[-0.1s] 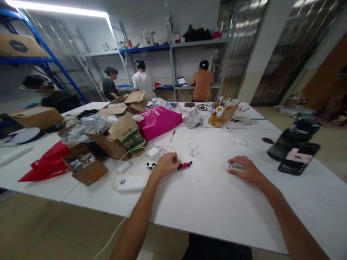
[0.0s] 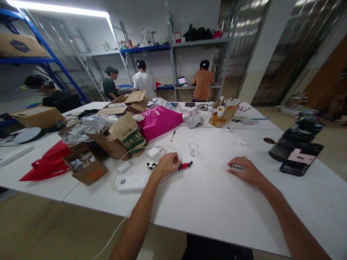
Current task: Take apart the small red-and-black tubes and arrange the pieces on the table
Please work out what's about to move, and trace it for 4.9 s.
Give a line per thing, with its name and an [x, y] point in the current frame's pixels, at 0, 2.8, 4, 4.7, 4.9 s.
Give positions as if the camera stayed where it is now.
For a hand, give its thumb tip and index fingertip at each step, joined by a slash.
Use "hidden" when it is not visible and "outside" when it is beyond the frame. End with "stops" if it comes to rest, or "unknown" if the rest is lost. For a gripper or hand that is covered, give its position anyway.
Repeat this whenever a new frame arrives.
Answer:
small red tube: [181, 166] [192, 151] [209, 160] stops
small silver metal tip: [232, 166] [261, 162] [215, 160] stops
left hand: [179, 162]/[177, 162] [192, 147]/[193, 145] [211, 162]/[212, 160] stops
right hand: [228, 169]/[229, 166] [260, 163]/[267, 161] [214, 164]/[215, 161] [215, 163]/[215, 167] [214, 163]/[214, 164]

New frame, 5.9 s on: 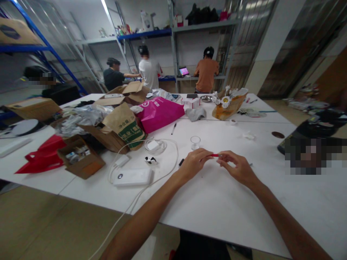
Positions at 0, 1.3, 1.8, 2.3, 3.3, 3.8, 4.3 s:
small red tube: [214, 155] hidden [207, 178] stops
small black tube: [181, 162] [181, 162] [181, 162] [178, 165] [193, 147] [204, 149] [212, 155]
small silver metal tip: [220, 155] hidden [205, 183] [205, 183] hidden hidden hidden
small silver metal tip: [239, 164] [239, 164] [239, 164] [239, 164] [238, 150] [238, 141] [218, 154]
left hand: [213, 158]/[215, 155] [208, 178]/[212, 165] [180, 159]/[179, 159] [182, 166]/[179, 165] [204, 151]/[200, 149] [207, 154]/[205, 151] [210, 156]/[211, 154]

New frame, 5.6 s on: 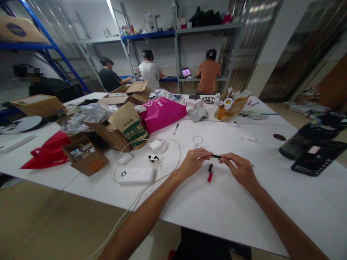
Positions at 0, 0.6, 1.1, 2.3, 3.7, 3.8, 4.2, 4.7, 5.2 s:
small black tube: [215, 156] [217, 157] [217, 156] [229, 150] [211, 172] stops
small black tube: [210, 168] [210, 168] [210, 168] [210, 168] [202, 163] [201, 163] [198, 165] stops
small silver metal tip: [221, 157] [223, 157] [223, 157] [234, 150] hidden hidden hidden hidden hidden
left hand: [211, 157]/[216, 155] [215, 157]/[215, 157] [215, 158]/[215, 156] [196, 143]/[193, 149] [202, 169]/[204, 161] [201, 168]/[202, 161] [194, 161]/[193, 158] [191, 164]/[188, 164] [192, 164]/[188, 165]
right hand: [223, 160]/[220, 159] [223, 161]/[221, 158] [222, 160]/[221, 159] [233, 154]/[233, 151] [216, 167]/[214, 166] [216, 168]/[215, 166] [213, 177]/[213, 167] [216, 169]/[215, 165] [217, 168]/[216, 165]

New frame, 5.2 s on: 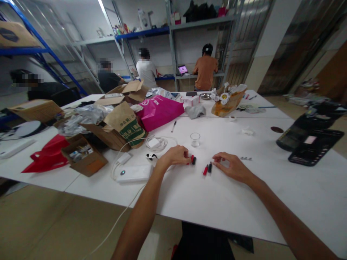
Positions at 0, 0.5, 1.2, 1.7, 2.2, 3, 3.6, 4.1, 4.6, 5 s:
small red tube: [191, 158] [192, 157] [197, 141] [211, 145] [215, 152] stops
small silver metal tip: [242, 158] [242, 158] [240, 158] [235, 145] [220, 152] stops
left hand: [189, 160]/[186, 161] [192, 154]/[190, 155] [198, 138]/[197, 141] [209, 148]/[209, 147] [212, 154]/[211, 152] stops
right hand: [214, 163]/[213, 160] [216, 159]/[216, 157] [240, 157]/[241, 157] [235, 147]/[236, 144] [221, 155]/[221, 153] [219, 157]/[219, 155] [220, 156]/[219, 156] [219, 156]/[219, 155] stops

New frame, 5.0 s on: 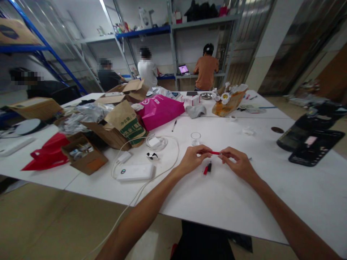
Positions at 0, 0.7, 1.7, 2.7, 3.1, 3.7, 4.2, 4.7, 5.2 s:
small red tube: [206, 170] [206, 170] [206, 170] [193, 158] [198, 165] [200, 165] [200, 166] stops
small red tube: [215, 153] [221, 152] [213, 167] [207, 167] stops
left hand: [213, 156]/[213, 153] [212, 154]/[210, 156] [197, 153]/[190, 156] [199, 173]/[198, 158] [200, 178]/[200, 160] [200, 179]/[201, 162] [202, 180]/[203, 161] [203, 182]/[201, 162] [197, 160]/[191, 155]
right hand: [219, 157]/[220, 155] [225, 151]/[224, 153] [208, 177]/[208, 160] [205, 179]/[204, 161] stops

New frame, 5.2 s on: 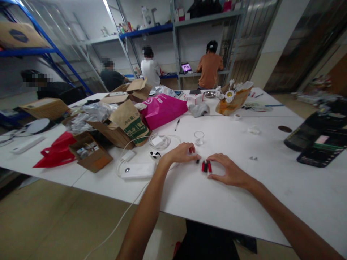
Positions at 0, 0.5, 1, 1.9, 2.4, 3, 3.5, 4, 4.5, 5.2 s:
small red tube: hidden [196, 157] [198, 142] [213, 147] [216, 152] [216, 153] [216, 153] [216, 152] [217, 153] [222, 152]
small silver metal tip: [252, 158] [250, 159] [249, 159] [225, 150] [221, 153] [223, 154] [222, 154] [222, 153] [223, 154] [228, 150]
left hand: [201, 159]/[195, 154] [195, 159]/[193, 158] [199, 143]/[197, 142] [214, 150]/[212, 146] [216, 155]/[215, 151] [217, 156]/[217, 152] [216, 155]/[216, 152] [217, 155]/[216, 152] [217, 156]/[217, 153] [210, 152]/[204, 155]
right hand: [209, 177]/[207, 161] [232, 150]/[232, 145] [249, 159]/[251, 158] [226, 153]/[227, 149] [222, 156]/[222, 152] [223, 154]/[223, 158] [222, 156]/[222, 158] [222, 157]/[222, 154] [223, 154]/[224, 160] [226, 151]/[226, 153]

